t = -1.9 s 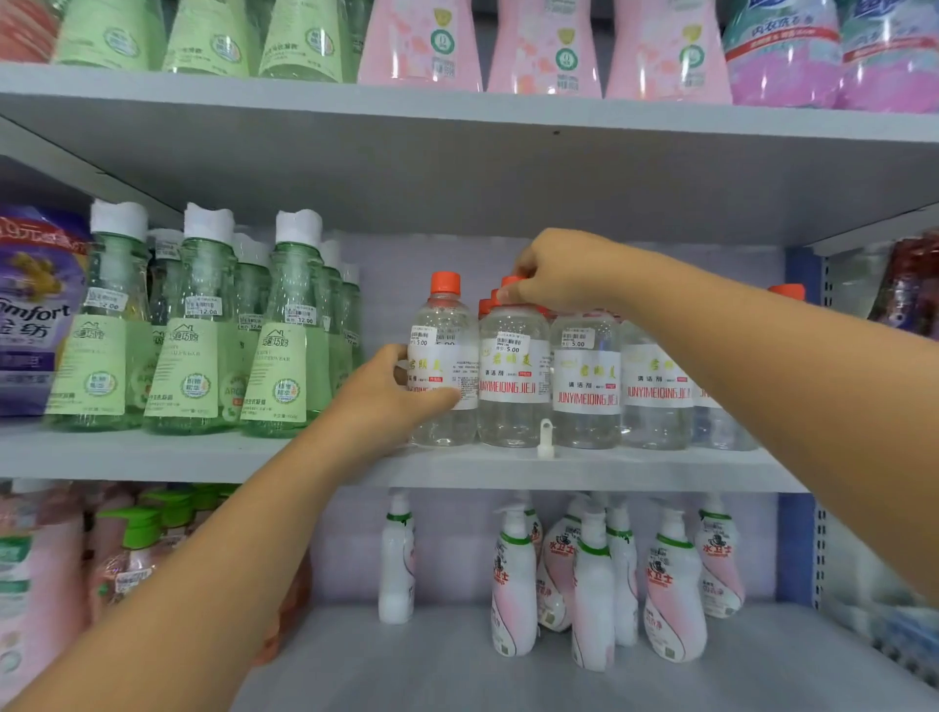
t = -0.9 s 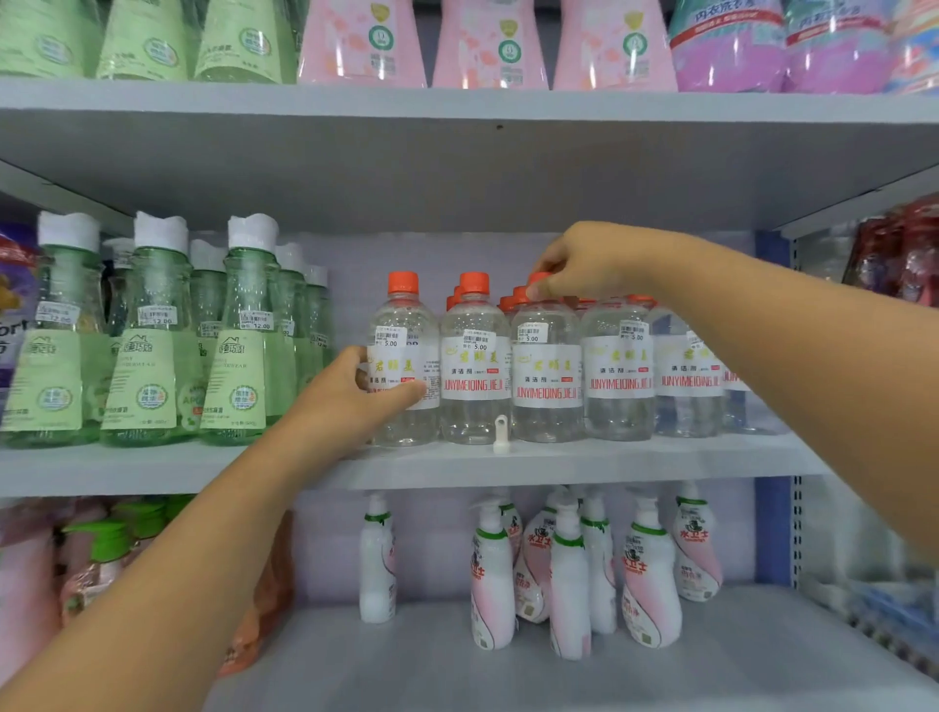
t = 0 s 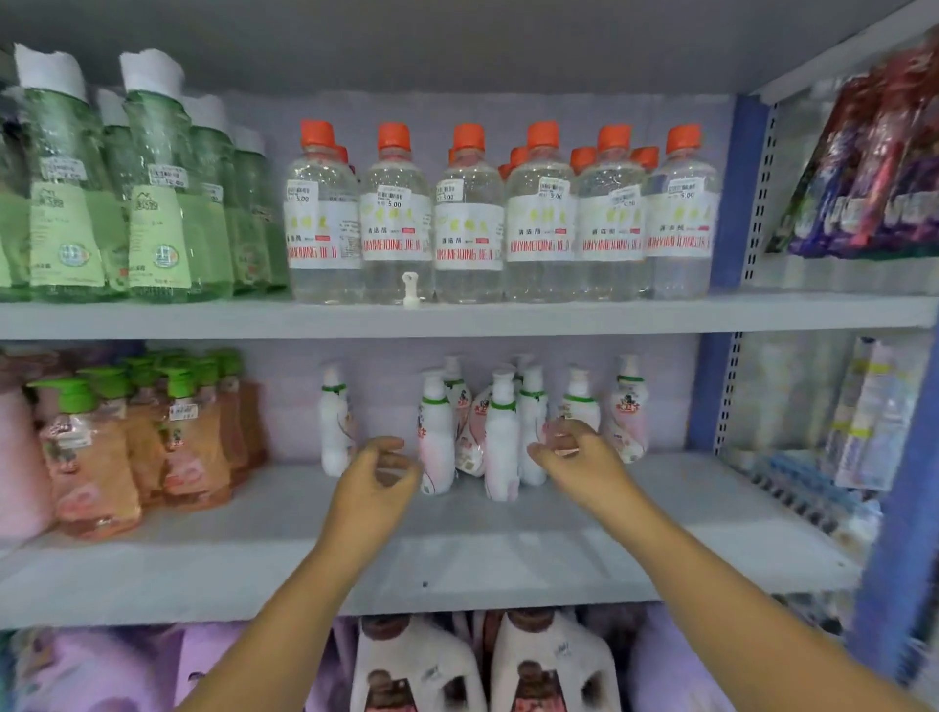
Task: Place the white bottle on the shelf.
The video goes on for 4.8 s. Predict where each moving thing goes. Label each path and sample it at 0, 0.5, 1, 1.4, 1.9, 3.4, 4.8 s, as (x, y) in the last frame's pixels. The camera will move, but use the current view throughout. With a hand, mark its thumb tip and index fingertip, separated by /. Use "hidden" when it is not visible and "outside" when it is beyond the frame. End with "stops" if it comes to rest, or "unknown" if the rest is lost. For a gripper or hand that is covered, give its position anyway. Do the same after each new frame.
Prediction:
white pump bottle with green collar: (436, 437) (435, 435) (587, 462) (682, 442) (705, 433) (733, 403) (733, 403)
white pump bottle with green collar: (502, 443) (503, 440) (707, 466) (745, 459) (751, 456) (768, 437) (768, 437)
white pump bottle with green collar: (578, 411) (578, 411) (578, 411) (578, 411) (578, 411) (578, 411) (661, 434)
white pump bottle with green collar: (628, 413) (628, 413) (628, 413) (628, 413) (628, 413) (628, 413) (702, 456)
left hand: (418, 465)/(408, 444) (449, 452)/(440, 432) (614, 483)/(581, 453) (701, 455)/(667, 433) (705, 458)/(684, 427) (598, 406)/(584, 376) (654, 455)/(651, 429)
right hand: (529, 444)/(545, 428) (486, 456)/(499, 432) (685, 476)/(701, 443) (755, 480)/(770, 452) (735, 493)/(766, 455) (647, 426)/(663, 408) (672, 478)/(726, 455)

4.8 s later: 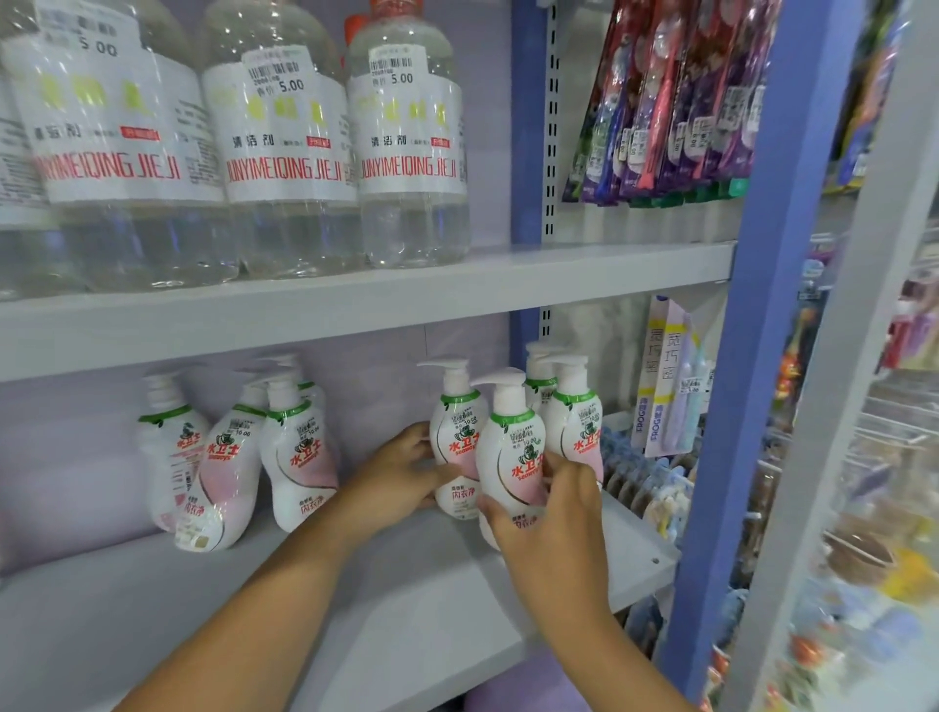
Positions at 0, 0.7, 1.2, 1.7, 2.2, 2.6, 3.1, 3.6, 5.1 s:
white pump bottle with green collar: (459, 445) (472, 436) (473, 436) (468, 411) stops
white pump bottle with green collar: (222, 474) (222, 474) (222, 474) (222, 474) (222, 474) (222, 474) (232, 469) (332, 478) (399, 455)
white pump bottle with green collar: (298, 458) (298, 458) (298, 458) (298, 458) (298, 458) (298, 458) (294, 454) (435, 496) (437, 478)
left hand: (460, 467)/(456, 432) (474, 463)/(474, 439) (478, 454)/(478, 437) (512, 500)/(490, 462) (505, 497)/(487, 464) (357, 482)/(335, 461) (240, 490)/(229, 461) (363, 523)/(349, 487) (410, 488)/(411, 458)
right hand: (477, 501)/(536, 456) (475, 494)/(536, 446) (497, 479)/(543, 445) (553, 482)/(585, 440) (552, 478)/(584, 440) (457, 490)/(467, 456) (265, 489)/(317, 452) (393, 539)/(455, 502) (412, 519)/(466, 479)

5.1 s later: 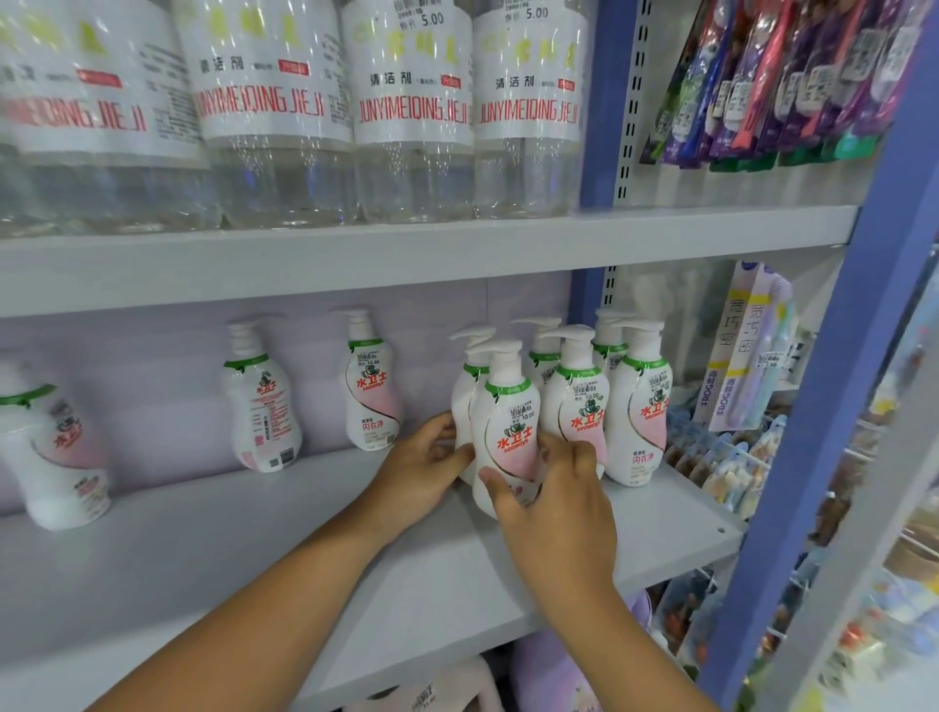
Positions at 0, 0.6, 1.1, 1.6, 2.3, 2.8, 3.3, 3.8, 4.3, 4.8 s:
white pump bottle with green collar: (472, 411) (472, 385) stops
white pump bottle with green collar: (260, 401) (260, 401) (263, 404) (277, 443) (357, 446) (398, 418) (400, 420) (400, 421) (399, 410) (399, 410)
white pump bottle with green collar: (371, 386) (371, 386) (374, 384) (382, 451) (422, 463) (434, 455) stops
left hand: (476, 444)/(477, 416) (359, 394)/(354, 374) (277, 421)/(251, 407) (311, 468)/(270, 442) (393, 462)/(360, 440) (392, 465)/(397, 432) (399, 461)/(400, 429) (403, 458)/(406, 427) (334, 455)/(331, 424) (106, 465)/(67, 464)
right hand: (483, 472)/(534, 439) (415, 470)/(441, 435) (341, 406)/(392, 386) (343, 489)/(390, 444) (383, 520)/(449, 458) (402, 506)/(465, 460) (405, 497)/(469, 450) (407, 499)/(469, 456) (414, 505)/(468, 461) (415, 503)/(467, 460)

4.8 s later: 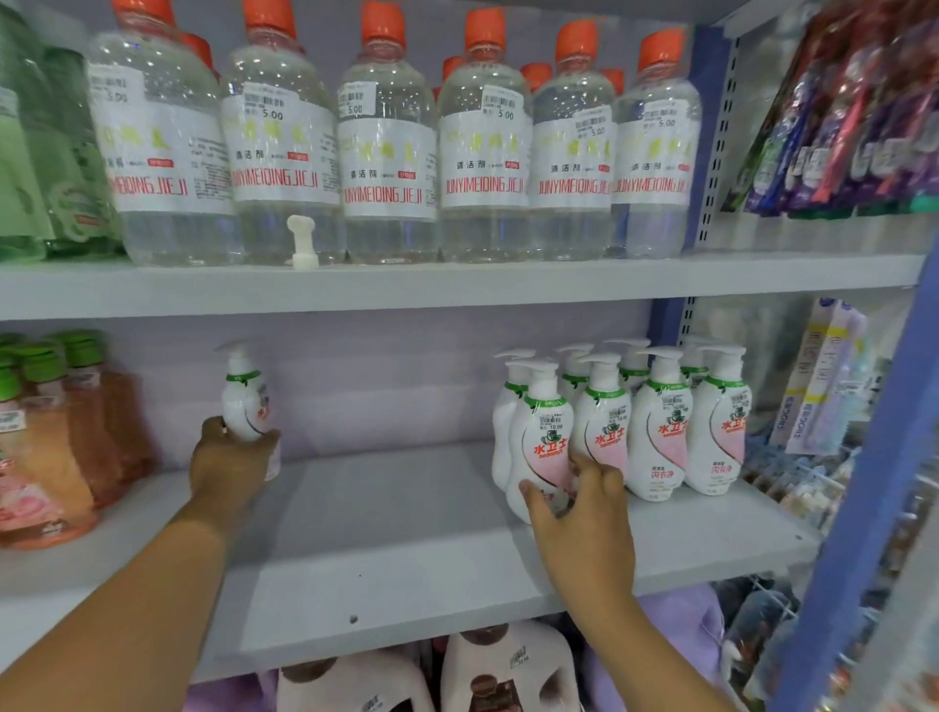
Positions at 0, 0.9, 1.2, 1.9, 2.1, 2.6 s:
white pump bottle with green collar: (249, 414) (465, 459) (468, 455) stops
left hand: (280, 435)/(251, 432) (478, 498)/(458, 455) (536, 496)/(458, 461) (492, 486)/(460, 462) (495, 484)/(456, 462) (485, 483)/(451, 460)
right hand: (527, 482)/(567, 453) (706, 453)/(741, 422) (685, 458)/(713, 428) (698, 455)/(715, 432) stops

